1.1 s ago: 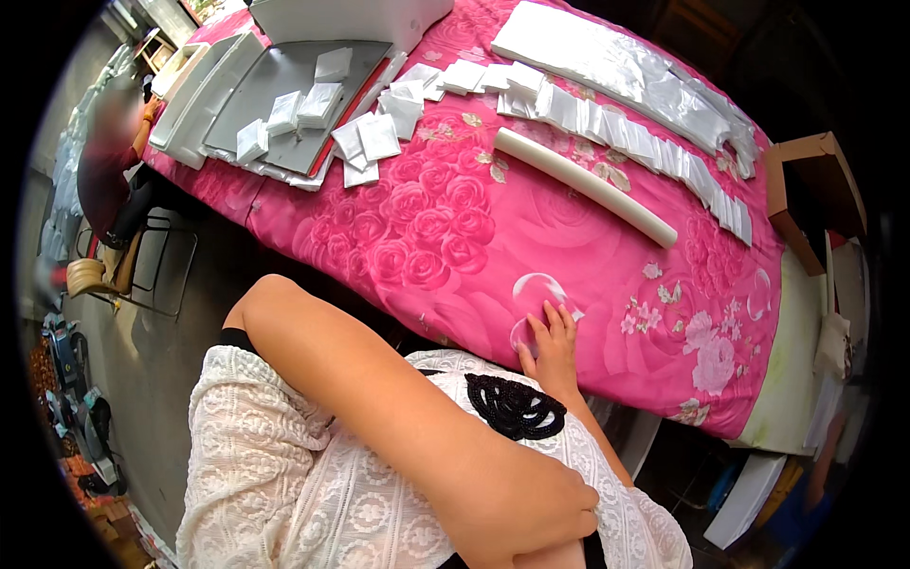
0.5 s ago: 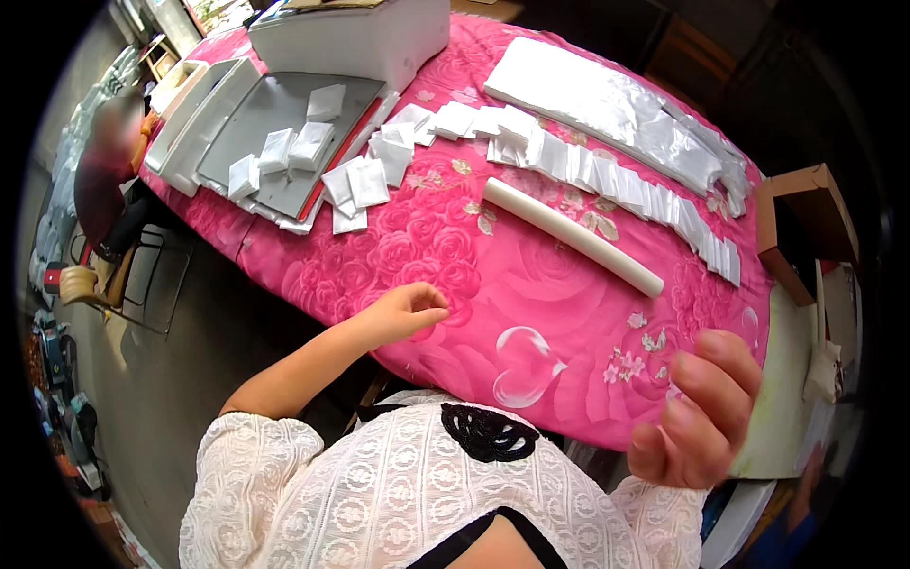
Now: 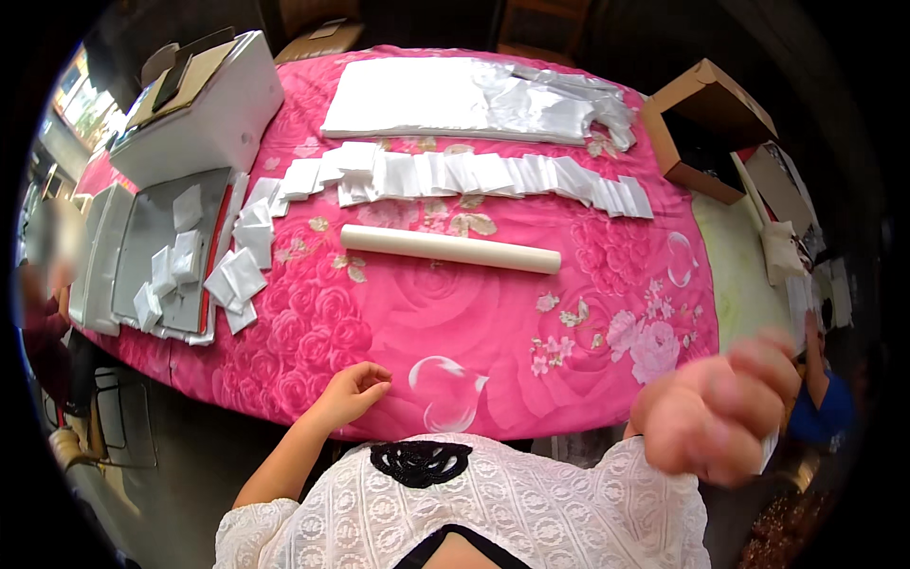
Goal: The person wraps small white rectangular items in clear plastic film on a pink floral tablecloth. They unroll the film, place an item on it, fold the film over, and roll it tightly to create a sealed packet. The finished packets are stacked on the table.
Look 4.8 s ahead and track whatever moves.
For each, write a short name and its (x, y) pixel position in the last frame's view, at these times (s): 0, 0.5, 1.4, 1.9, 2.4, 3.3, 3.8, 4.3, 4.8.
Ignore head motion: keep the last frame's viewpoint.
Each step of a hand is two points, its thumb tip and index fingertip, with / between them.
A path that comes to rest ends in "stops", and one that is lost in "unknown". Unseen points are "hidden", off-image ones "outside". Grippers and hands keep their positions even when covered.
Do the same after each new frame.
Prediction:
stack of white wrapped packets: (628, 196) (625, 197) (622, 196) (611, 198) (613, 198) (453, 356) stops
left hand: (386, 386)/(387, 377) (452, 354)/(455, 346) (456, 356)/(458, 351) (457, 355)/(459, 352) (457, 355)/(459, 350) (472, 380)/(444, 337) (466, 375)/(448, 345) (453, 367)/(448, 350) (455, 369)/(448, 351)
right hand: (671, 404)/(683, 404) (638, 197)/(647, 195) (617, 195)/(619, 193) (597, 198)/(609, 203) (600, 201)/(608, 197) (444, 371)/(459, 316) (454, 360)/(457, 320) (456, 361)/(458, 321) (475, 374)/(468, 356)

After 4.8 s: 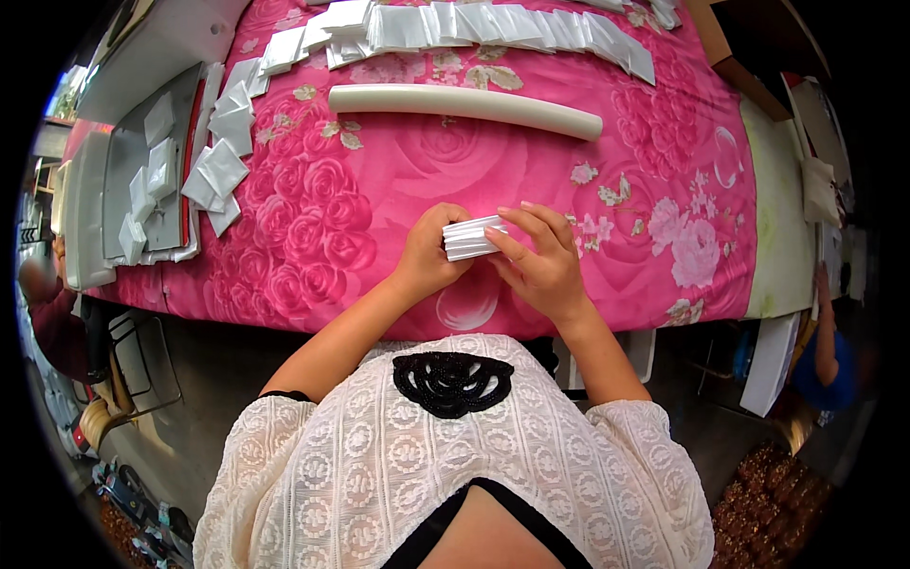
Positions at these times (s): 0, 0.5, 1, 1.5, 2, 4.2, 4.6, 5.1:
stack of white wrapped packets: (473, 238) (477, 241) (468, 238) (448, 207) (280, 124) (272, 113) stops
small bunch of white wrapped packets: (638, 60) (638, 60) (638, 60) (638, 60) (638, 60) (638, 60) (638, 60) (621, 22)
left hand: (473, 248)/(466, 226) (480, 251)/(472, 226) (477, 251)/(473, 229) (440, 215)/(437, 195) (276, 124)/(278, 124) unknown
right hand: (499, 255)/(491, 232) (490, 259)/(490, 232) (481, 253)/(475, 230) (483, 211)/(489, 172) (506, 206)/(507, 179) (558, 101)/(570, 77) (640, 48)/(659, 57) (618, 23)/(621, 19)

